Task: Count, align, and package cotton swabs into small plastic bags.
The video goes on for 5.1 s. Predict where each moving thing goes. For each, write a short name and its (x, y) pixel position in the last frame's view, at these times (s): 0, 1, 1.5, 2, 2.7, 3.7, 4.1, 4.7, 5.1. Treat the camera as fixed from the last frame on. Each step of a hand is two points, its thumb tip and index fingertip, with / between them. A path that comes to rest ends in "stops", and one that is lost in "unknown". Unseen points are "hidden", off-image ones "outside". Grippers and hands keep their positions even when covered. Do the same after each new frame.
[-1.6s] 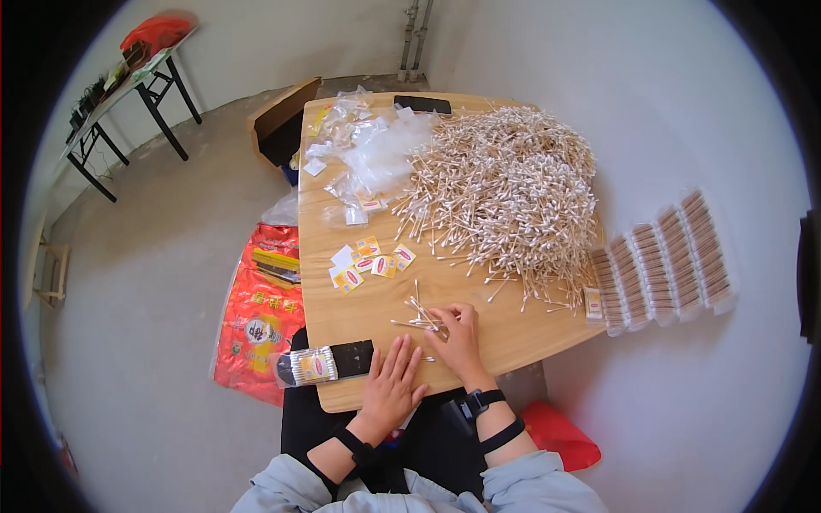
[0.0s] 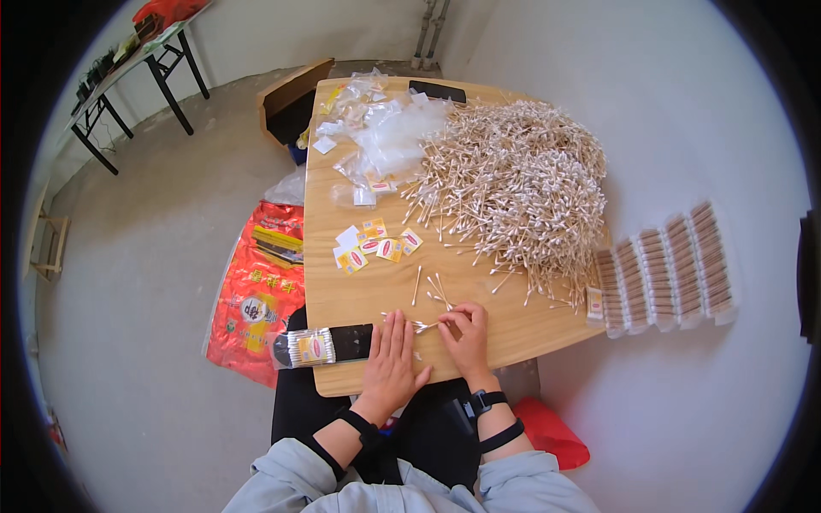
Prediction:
small bunch of cotton swabs: (427, 322) (415, 317) (412, 322) (411, 330) (417, 328) (415, 329) (413, 339) stops
single wooden cotton swab: (417, 285) (417, 285) (417, 285) (330, 261) hidden hidden hidden hidden hidden
left hand: (430, 367)/(407, 322) (430, 368)/(418, 325) (421, 360)/(403, 316) (316, 265)/(313, 263) (408, 344)/(407, 314) (422, 380)/(410, 329) (422, 376)/(402, 324) (420, 381)/(396, 328) (428, 381)/(408, 324)
right hand: (442, 327)/(444, 319) (431, 322)/(432, 315) (458, 321)/(476, 303) (452, 331)/(470, 315) (441, 312)/(449, 309) (429, 311)/(432, 300) (432, 344)/(436, 339) (426, 339)/(435, 325) (422, 326)/(426, 311)

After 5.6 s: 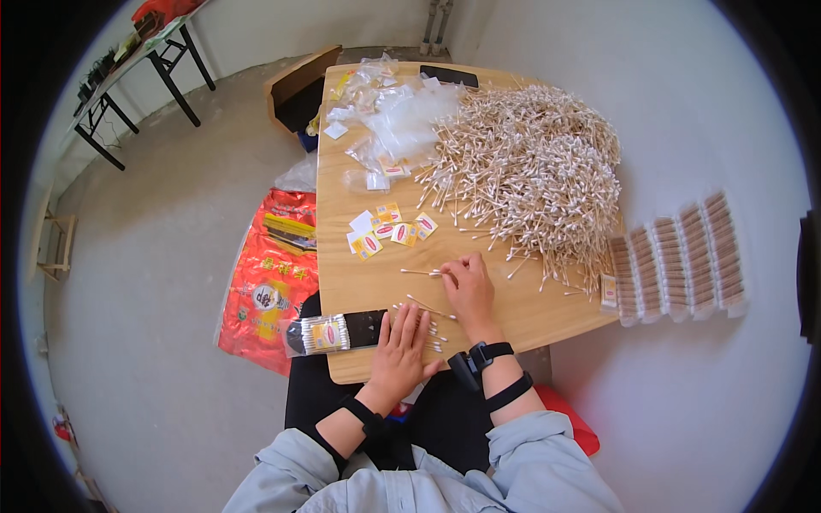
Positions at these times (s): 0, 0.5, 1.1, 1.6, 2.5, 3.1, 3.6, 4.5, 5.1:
small bunch of cotton swabs: (430, 324) (431, 325) (429, 323) (426, 328) (420, 325) (387, 325) (375, 326) stops
left hand: (441, 362)/(425, 314) (441, 362)/(426, 314) (436, 357)/(419, 298) (423, 350)/(411, 306) (435, 365)/(418, 312) (412, 367)/(383, 315) (408, 368)/(378, 315) (364, 352)/(328, 308) (382, 360)/(358, 315)
right hand: (445, 278)/(444, 270) (425, 286)/(428, 279) (445, 322)/(448, 313) (470, 316)/(469, 304) (461, 307)/(450, 287) (420, 303)/(410, 284) (394, 294)/(398, 270) stops

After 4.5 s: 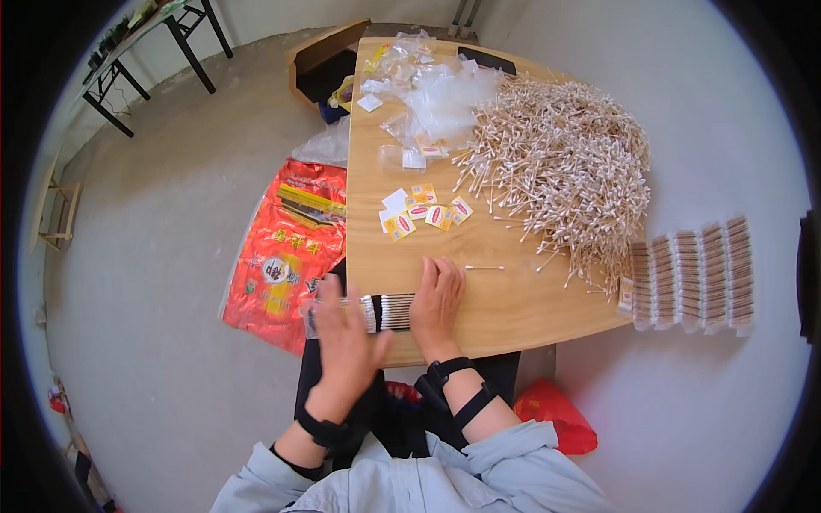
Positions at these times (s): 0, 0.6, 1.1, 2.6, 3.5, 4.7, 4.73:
clear labeled bag of cotton swabs: (346, 314) (337, 317) (347, 315) (352, 315) (347, 316) (305, 319) (296, 318)
small bunch of cotton swabs: (398, 312) (397, 311) (393, 312) (374, 313) (352, 314) (307, 319) (299, 318)
left hand: (384, 337)/(352, 288) (403, 346)/(382, 297) (315, 295)/(327, 303) (320, 292)/(329, 313) (310, 308)/(315, 326) (328, 309)/(323, 301) (320, 310)/(315, 300)
right hand: (422, 280)/(426, 257) (420, 279)/(423, 256) (418, 278)/(421, 257) (400, 297)/(399, 278) (379, 298)/(378, 280) (326, 302)/(329, 271) (319, 304)/(322, 272)

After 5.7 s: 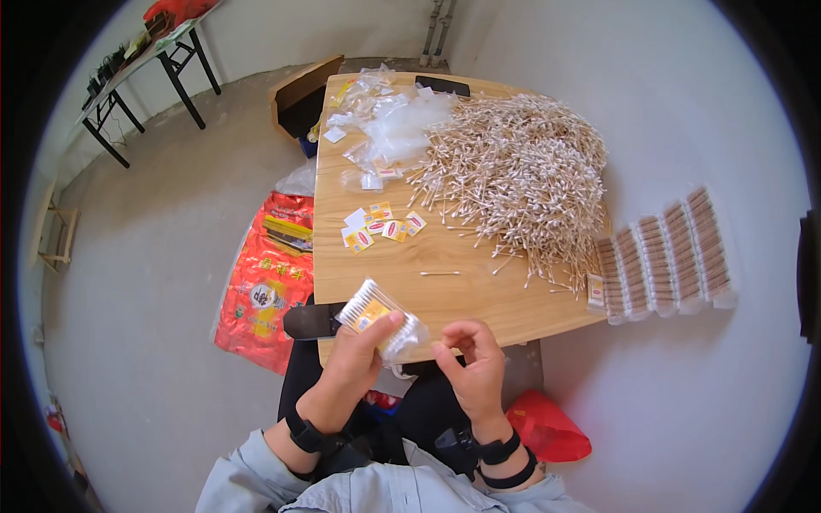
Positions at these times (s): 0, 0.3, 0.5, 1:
clear labeled bag of cotton swabs: (378, 319) (389, 312) (383, 315) (425, 325)
small bunch of cotton swabs: (376, 315) (389, 311) (380, 314) (425, 325)
left hand: (397, 312)/(398, 301) (403, 310)/(400, 298) (391, 303)/(388, 292) (403, 341)/(400, 322)
right hand: (433, 345)/(443, 337) (396, 358)/(407, 352) (407, 352)/(415, 351) (455, 327)/(457, 318)

